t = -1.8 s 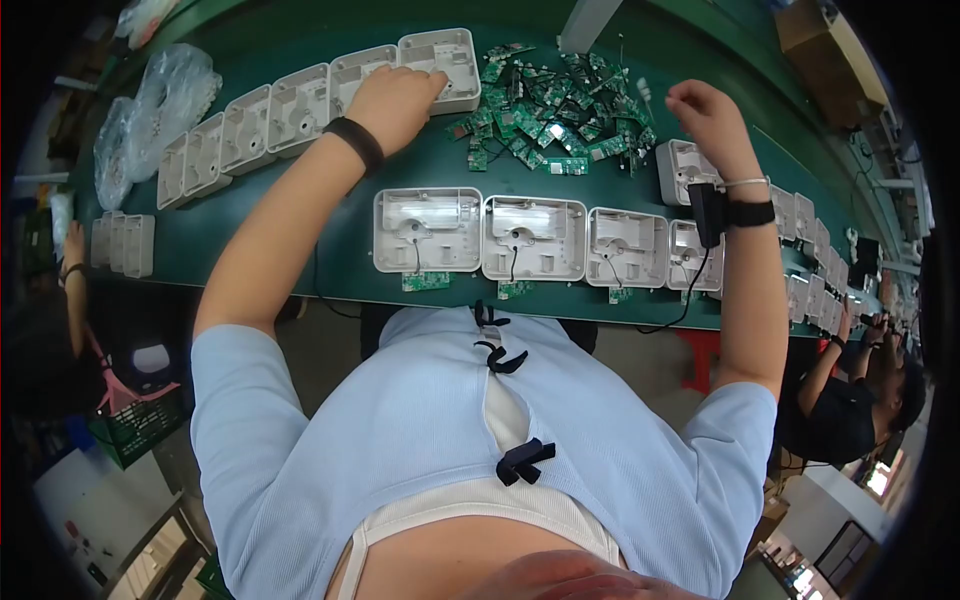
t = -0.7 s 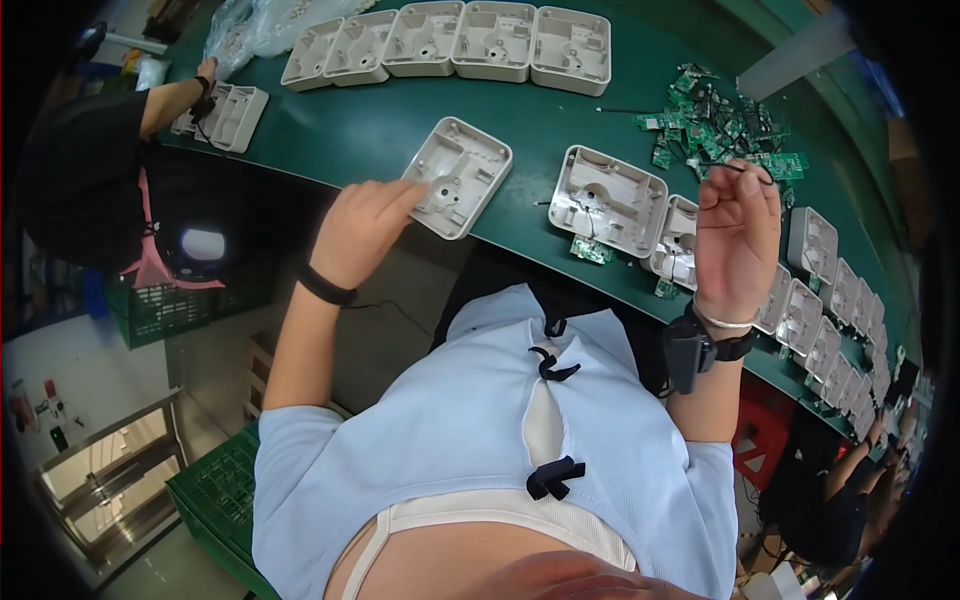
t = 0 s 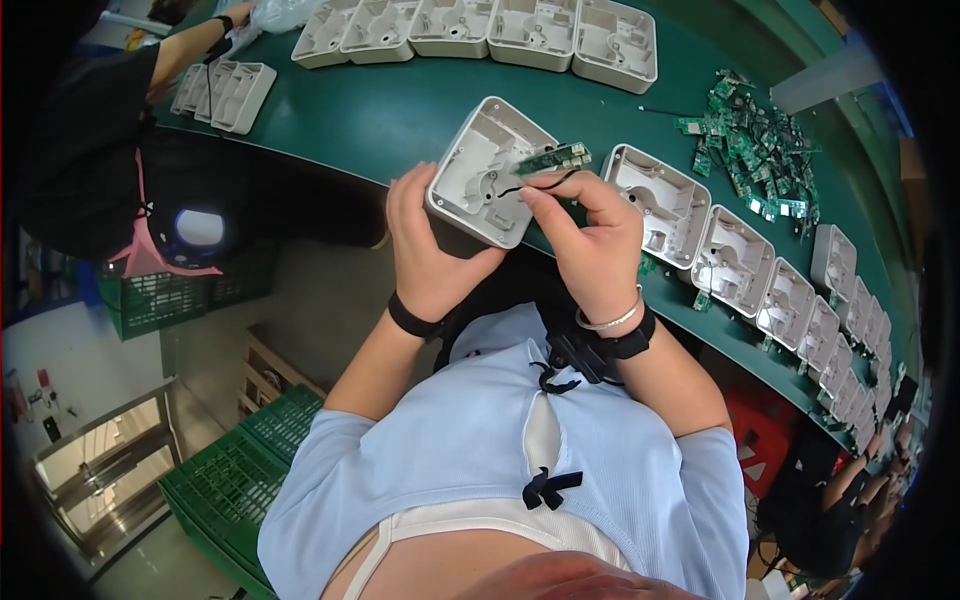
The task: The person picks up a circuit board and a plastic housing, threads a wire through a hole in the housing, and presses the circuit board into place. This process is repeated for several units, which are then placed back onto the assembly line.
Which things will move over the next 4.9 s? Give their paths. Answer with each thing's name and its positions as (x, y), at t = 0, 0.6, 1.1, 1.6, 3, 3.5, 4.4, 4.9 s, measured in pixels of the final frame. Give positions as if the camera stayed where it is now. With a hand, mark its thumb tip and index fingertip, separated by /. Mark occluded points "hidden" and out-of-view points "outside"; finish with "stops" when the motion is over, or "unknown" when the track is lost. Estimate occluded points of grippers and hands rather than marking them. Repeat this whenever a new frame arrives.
green circuit board with wire: (552, 159) (538, 161) (522, 166) (529, 168) (543, 199) (513, 246) (511, 246) (485, 243)
left hand: (500, 241)/(431, 167) (503, 241)/(437, 168) (506, 251)/(439, 174) (504, 248)/(439, 166) (483, 245)/(427, 156) (477, 247)/(432, 155) (478, 258)/(434, 163) (448, 236)/(445, 139)
right hand: (533, 197)/(534, 189) (518, 197)/(522, 195) (510, 210)/(514, 202) (522, 213)/(519, 202) (543, 211)/(538, 179) (525, 251)/(507, 225) (521, 248)/(517, 227) (498, 242)/(495, 230)

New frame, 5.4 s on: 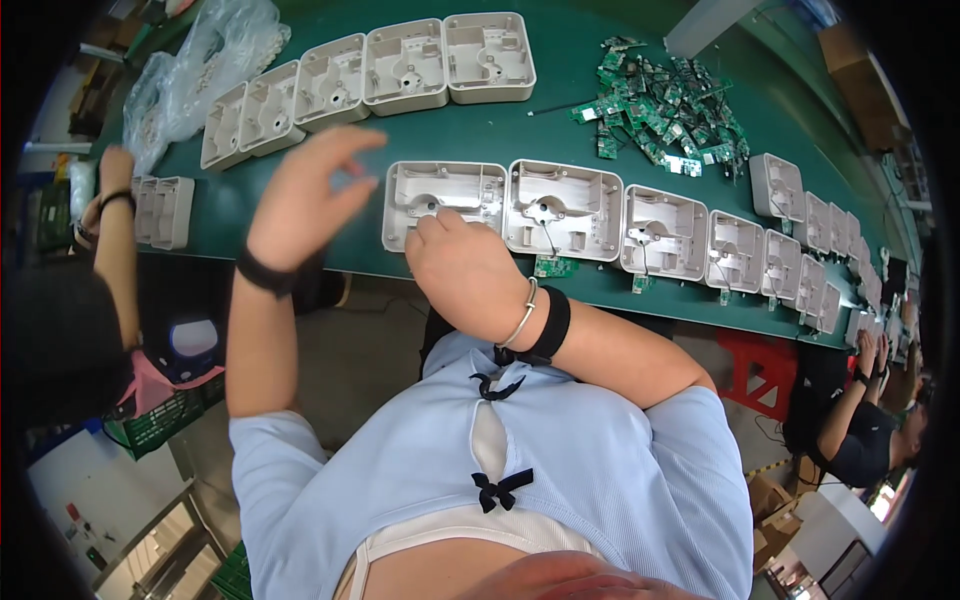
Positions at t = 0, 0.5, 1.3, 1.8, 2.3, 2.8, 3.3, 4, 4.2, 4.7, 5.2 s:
white plastic housing: (444, 206) (489, 185) (509, 184) stops
white plastic housing: (489, 57) (482, 55) (353, 216) (367, 214) (362, 214) (423, 191) (439, 196) (436, 208) (426, 205) (411, 213) (364, 235)
green circuit board with wire: hidden hidden hidden (669, 109) (683, 21) (547, 149) (541, 171) (523, 156) (517, 175) (464, 275) (400, 308)
left hand: (371, 190)/(383, 140) (462, 98)/(467, 76) (313, 278)/(317, 254) (330, 278)/(336, 252) (392, 272)/(304, 228) (439, 269)/(341, 192) (456, 274)/(371, 204) (449, 289)/(359, 201) (439, 288)/(348, 200) (424, 294)/(328, 215) (384, 311)/(298, 225)
right hand: (431, 266)/(429, 257) (462, 247)/(461, 237) (698, 122)/(689, 107) (686, 105)/(678, 103) (715, 40)/(696, 25) (485, 222)/(482, 210) (469, 231)/(463, 222) (515, 207)/(525, 182) (528, 205)/(524, 183) (480, 294)/(465, 280) (412, 311)/(409, 295)

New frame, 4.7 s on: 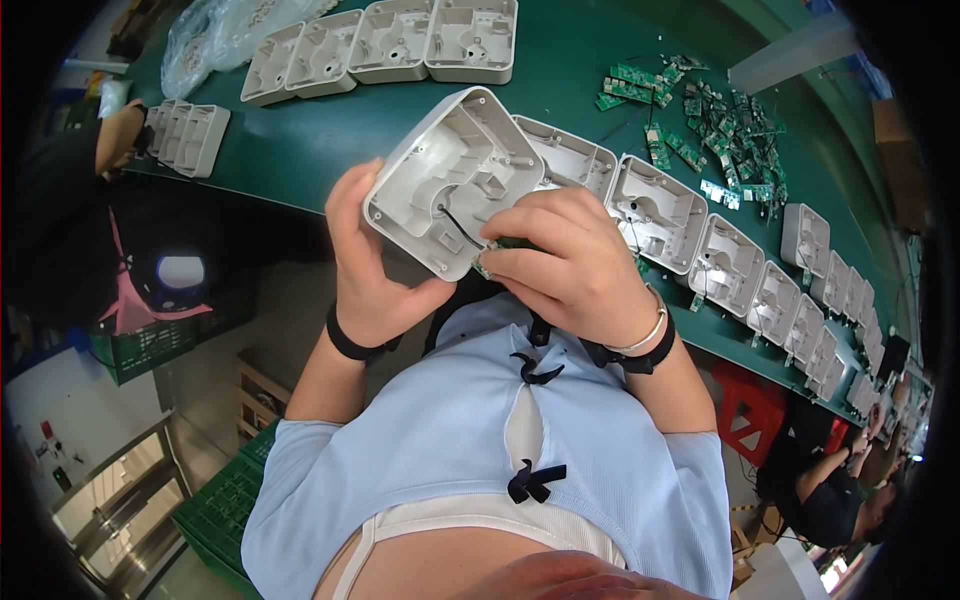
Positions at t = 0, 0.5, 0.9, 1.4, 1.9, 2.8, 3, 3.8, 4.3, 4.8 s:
white plastic housing: (454, 181) (401, 194) (396, 170) (432, 152) stops
white plastic housing: (473, 39) (473, 39) (473, 39) (473, 39) (482, 32) (521, 26) (529, 11) (541, 97) (549, 120) (528, 120)
green circuit board with wire: (498, 255) (422, 274) (379, 239) (401, 219) (424, 198) stops
green circuit board with wire: hidden hidden hidden hidden hidden (689, 64) (766, 83) (585, 67) (627, 91) (560, 198)
left hand: (449, 267)/(371, 165) (405, 275)/(334, 171) (364, 233)/(346, 137) (370, 141)/(387, 91) (445, 69)/(469, 46) (496, 65)/outside (492, 65)/outside (517, 177)/(491, 47) (513, 194)/(491, 56) (498, 199)/(468, 65)
right hand: (509, 278)/(499, 261) (436, 281)/(436, 264) (385, 235)/(389, 226) (402, 208)/(398, 200) (643, 139)/(664, 148) (677, 66)/(659, 71) (706, 63)/(684, 51) (539, 139)/(537, 122) (615, 133)/(634, 108) (574, 202)/(563, 174)

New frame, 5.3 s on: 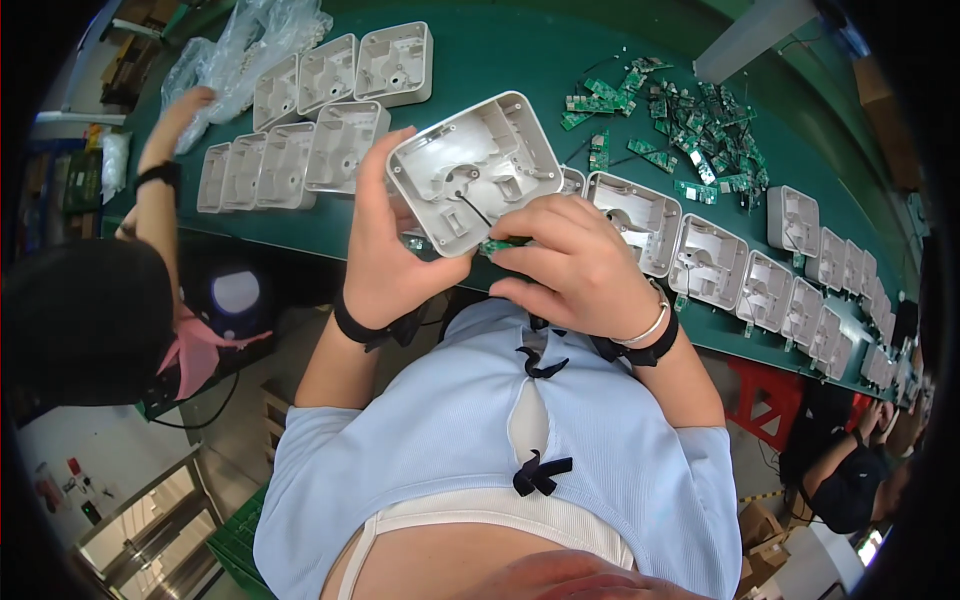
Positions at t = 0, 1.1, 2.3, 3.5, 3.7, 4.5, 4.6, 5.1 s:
white plastic housing: (570, 183) (570, 183) (463, 192) (556, 211) (585, 219) (657, 238) stops
white plastic housing: hidden (394, 187) (332, 189) (423, 197) (452, 204) (547, 235) stops
white plastic housing: (475, 172) (729, 262) (853, 357) (865, 360) (865, 360) hidden hidden hidden
white plastic housing: (346, 145) (346, 145) (346, 145) (346, 145) (346, 145) (346, 145) (349, 149) (373, 164)
green circuit board with wire: (508, 251) (508, 251) (427, 241) (522, 258) (551, 265) (638, 285) stops
green circuit board with wire: (415, 243) (378, 235) (319, 234) (410, 245) (439, 253) (539, 283) stops
green circuit board with wire: (506, 244) (709, 333) hidden hidden hidden hidden hidden hidden
white housing with circuit board: (634, 220) (634, 220) (550, 210) (650, 234) (677, 245) (730, 260) stops
white housing with circuit board: (708, 262) hidden (594, 235) (715, 268) (741, 280) (778, 292) stops
white housing with circuit board: (765, 291) (765, 291) (730, 284) (790, 310) (801, 314) (810, 319) stops
white housing with circuit board: (802, 313) (802, 313) (798, 314) (835, 335) stops
white housing with circuit board: (825, 336) (825, 336) (763, 317) (822, 333) (835, 338) hidden hidden hidden
white housing with circuit board: (840, 355) (840, 355) (803, 350) (851, 347) (854, 346) hidden hidden hidden
left hand: (472, 249)/(415, 133) (354, 206)/(341, 186) (291, 197)/(281, 189) (347, 201)/(357, 192) (369, 210)/(376, 198) (435, 229)/(428, 201) (397, 212)/(381, 186) (384, 217)/(375, 207)
right hand: (513, 275)/(511, 261) (722, 330)/(723, 325) (850, 383)/(850, 374) (840, 347)/(841, 346) (843, 349)/(845, 347) (861, 329)/(867, 321) (862, 291)/(865, 276) (626, 58)/(617, 71)

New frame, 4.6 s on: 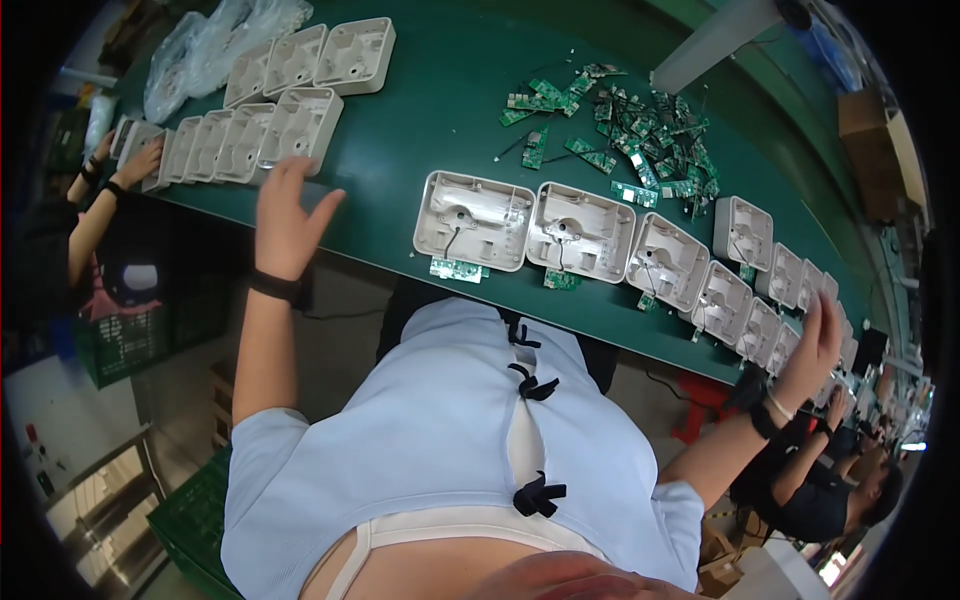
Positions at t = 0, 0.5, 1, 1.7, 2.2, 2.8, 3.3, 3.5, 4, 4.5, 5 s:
white plastic housing: (302, 130) (319, 147) (344, 175) (374, 158) (382, 160) (393, 165) (396, 165) (394, 169) (372, 177) (370, 180) (372, 185)
green circuit board with wire: hidden hidden (602, 93) (458, 130) (418, 172) (408, 171) (439, 162) (434, 165) (451, 188) (421, 212) (409, 204)
left hand: (335, 194)/(324, 168) (325, 198)/(317, 187) (359, 230)/(309, 184) (394, 231)/(307, 154) (398, 230)/(312, 154) (408, 235)/(324, 158) (410, 233)/(333, 151) (405, 241)/(333, 158) (382, 246)/(314, 163) stops
right hand: (815, 305)/(820, 291) (575, 60)/(567, 74) (603, 96)/(587, 87) (414, 187)/(402, 167) (409, 217)/(392, 200) (396, 209)/(397, 198) (415, 204)/(414, 197) (436, 183)/(436, 167) (450, 205)/(448, 178) (400, 231)/(392, 197) (398, 221)/(390, 187)

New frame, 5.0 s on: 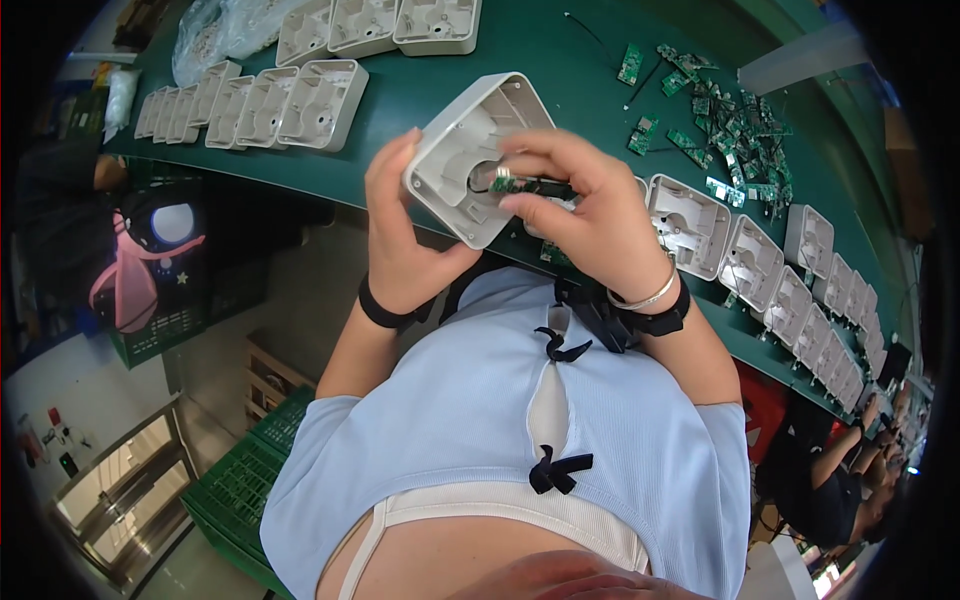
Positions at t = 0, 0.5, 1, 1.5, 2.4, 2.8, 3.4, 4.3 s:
white plastic housing: (477, 159) (459, 159) (430, 183) (475, 175) stops
white plastic housing: (322, 103) (322, 103) (322, 103) (321, 105) (378, 125) (350, 122) (441, 116) (450, 128)
green circuit board with wire: (513, 181) (506, 218) (437, 250) (452, 245) (475, 236) stops
green circuit board with wire: (630, 63) (630, 63) (630, 63) (630, 63) (568, 32) (615, 65) (548, 70) (497, 116)
left hand: (480, 230)/(410, 136) (472, 237)/(389, 138) (418, 247)/(378, 147) (335, 149)/(315, 121) (383, 174)/(327, 126) (376, 174)/(284, 137) (468, 194)/(366, 106) (466, 207)/(365, 118)
right hand: (516, 203)/(509, 165) (517, 241)/(509, 227) (443, 243)/(438, 228) (458, 233)/(459, 227) (579, 51)/(591, 39) (619, 55)/(606, 60) (500, 145)/(494, 130) (535, 148)/(530, 119)

